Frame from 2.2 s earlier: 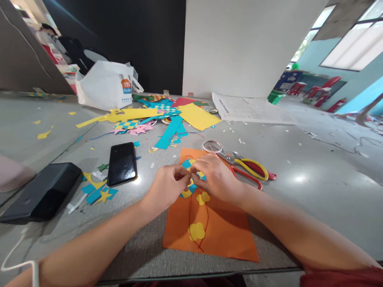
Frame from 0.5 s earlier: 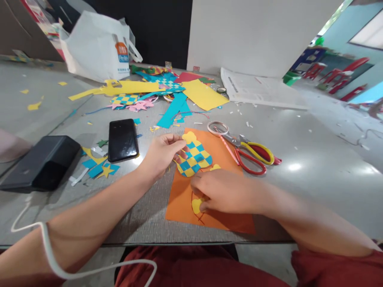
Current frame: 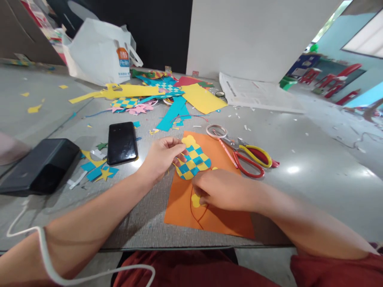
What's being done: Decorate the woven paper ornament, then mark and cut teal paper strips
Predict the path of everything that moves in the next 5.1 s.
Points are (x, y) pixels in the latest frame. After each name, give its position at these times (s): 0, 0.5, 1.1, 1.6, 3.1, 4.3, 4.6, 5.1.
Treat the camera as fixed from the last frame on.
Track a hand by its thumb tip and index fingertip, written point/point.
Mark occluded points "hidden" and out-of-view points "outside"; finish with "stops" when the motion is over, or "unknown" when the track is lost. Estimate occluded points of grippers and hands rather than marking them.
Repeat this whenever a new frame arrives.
yellow paper flower cutout: (196, 201) (197, 195) (199, 151) (196, 142) (199, 149) (204, 141) (199, 145) (196, 144)
right hand: (204, 198)/(204, 199) (202, 196)/(204, 196) (204, 155)/(208, 153) (203, 145)/(203, 140) (204, 150)/(207, 139) (212, 144)/(207, 146) (207, 148)/(202, 151) (204, 148)/(203, 146)

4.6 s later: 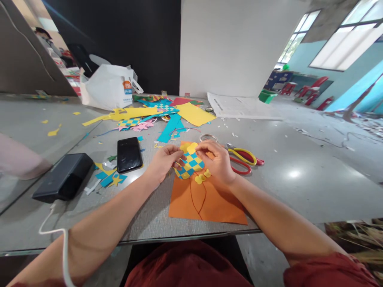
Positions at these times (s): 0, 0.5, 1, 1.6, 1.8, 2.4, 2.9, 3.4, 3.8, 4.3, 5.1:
right hand: (199, 150)/(195, 152) (197, 150)/(196, 149) (195, 149)/(199, 148) (193, 152)/(198, 154) (192, 153)/(198, 155) (192, 153)/(198, 156) (192, 153)/(198, 156) (198, 149)/(201, 148) (199, 149)/(198, 148) (196, 151)/(199, 149) (189, 155)/(194, 158)

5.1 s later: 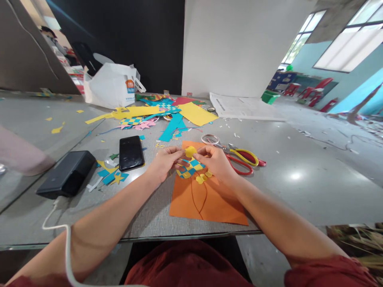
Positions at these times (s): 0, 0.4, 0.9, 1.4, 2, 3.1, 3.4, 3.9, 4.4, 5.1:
left hand: (187, 151)/(187, 153) (186, 152)/(188, 154) (187, 153)/(189, 153) (189, 153)/(190, 152) (190, 153)/(191, 153) (196, 154)/(192, 155) stops

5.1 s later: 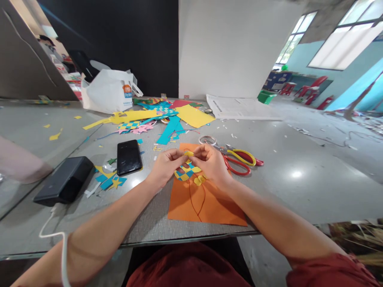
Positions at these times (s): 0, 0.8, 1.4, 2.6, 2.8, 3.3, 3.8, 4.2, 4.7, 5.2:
yellow paper flower cutout: (189, 154) (189, 154) (189, 158) (190, 157) (190, 159) (206, 174) (200, 179) (189, 189) (188, 186) (189, 185)
left hand: (193, 156)/(187, 159) (198, 159)/(190, 163) (196, 162)/(187, 168) (194, 165)/(187, 169) (192, 164)/(187, 167) (192, 217)/(193, 222) (194, 220)/(198, 224) (184, 193)/(185, 197) (183, 193)/(184, 194) (187, 191)/(185, 194)
right hand: (186, 156)/(194, 156) (188, 154)/(193, 160) (189, 160)/(193, 161) (189, 158)/(195, 160) (191, 159)/(197, 162) (207, 171)/(212, 175) (198, 177)/(206, 181) (188, 187)/(196, 195) (187, 188)/(196, 196) (192, 190)/(193, 193)

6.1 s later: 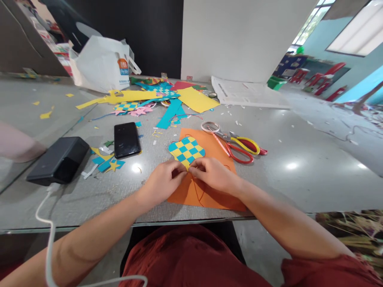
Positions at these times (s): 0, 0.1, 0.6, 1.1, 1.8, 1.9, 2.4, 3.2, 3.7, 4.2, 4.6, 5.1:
left hand: (184, 171)/(184, 176) (185, 170)/(184, 176) (185, 167)/(182, 173) (185, 168)/(180, 173) (184, 166)/(183, 168) (184, 165)/(181, 168) (185, 166)/(181, 168) (187, 169)/(183, 169) (187, 171)/(184, 170) (187, 170)/(185, 172) (184, 170)/(182, 171) (182, 171)/(180, 173)
right hand: (189, 169)/(191, 176) (188, 169)/(191, 174) (187, 172)/(189, 171) (188, 170)/(187, 165) (189, 171)/(190, 171) stops

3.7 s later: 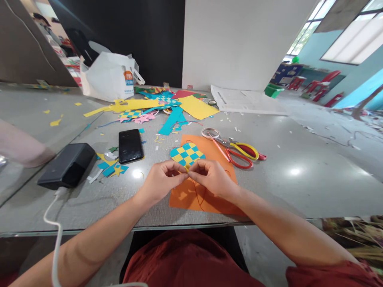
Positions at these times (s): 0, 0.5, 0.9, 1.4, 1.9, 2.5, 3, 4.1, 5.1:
yellow paper flower cutout: (187, 169) (187, 169) (186, 169) (186, 171) (186, 172) (187, 177) (191, 185) (190, 182) (183, 179)
left hand: (189, 176)/(185, 174) (189, 174)/(187, 176) (186, 174)/(184, 176) (183, 176)/(182, 178) (184, 177)/(181, 179) (184, 181)/(183, 182) (186, 189)/(182, 187) (183, 187)/(180, 186) (180, 182)/(175, 183)
right hand: (187, 174)/(190, 177) (187, 173)/(191, 176) (187, 172)/(190, 175) (186, 173)/(190, 177) (184, 175)/(192, 178) (191, 179)/(193, 181) (196, 187)/(196, 185) (194, 174)/(199, 178) (209, 204)/(208, 207)

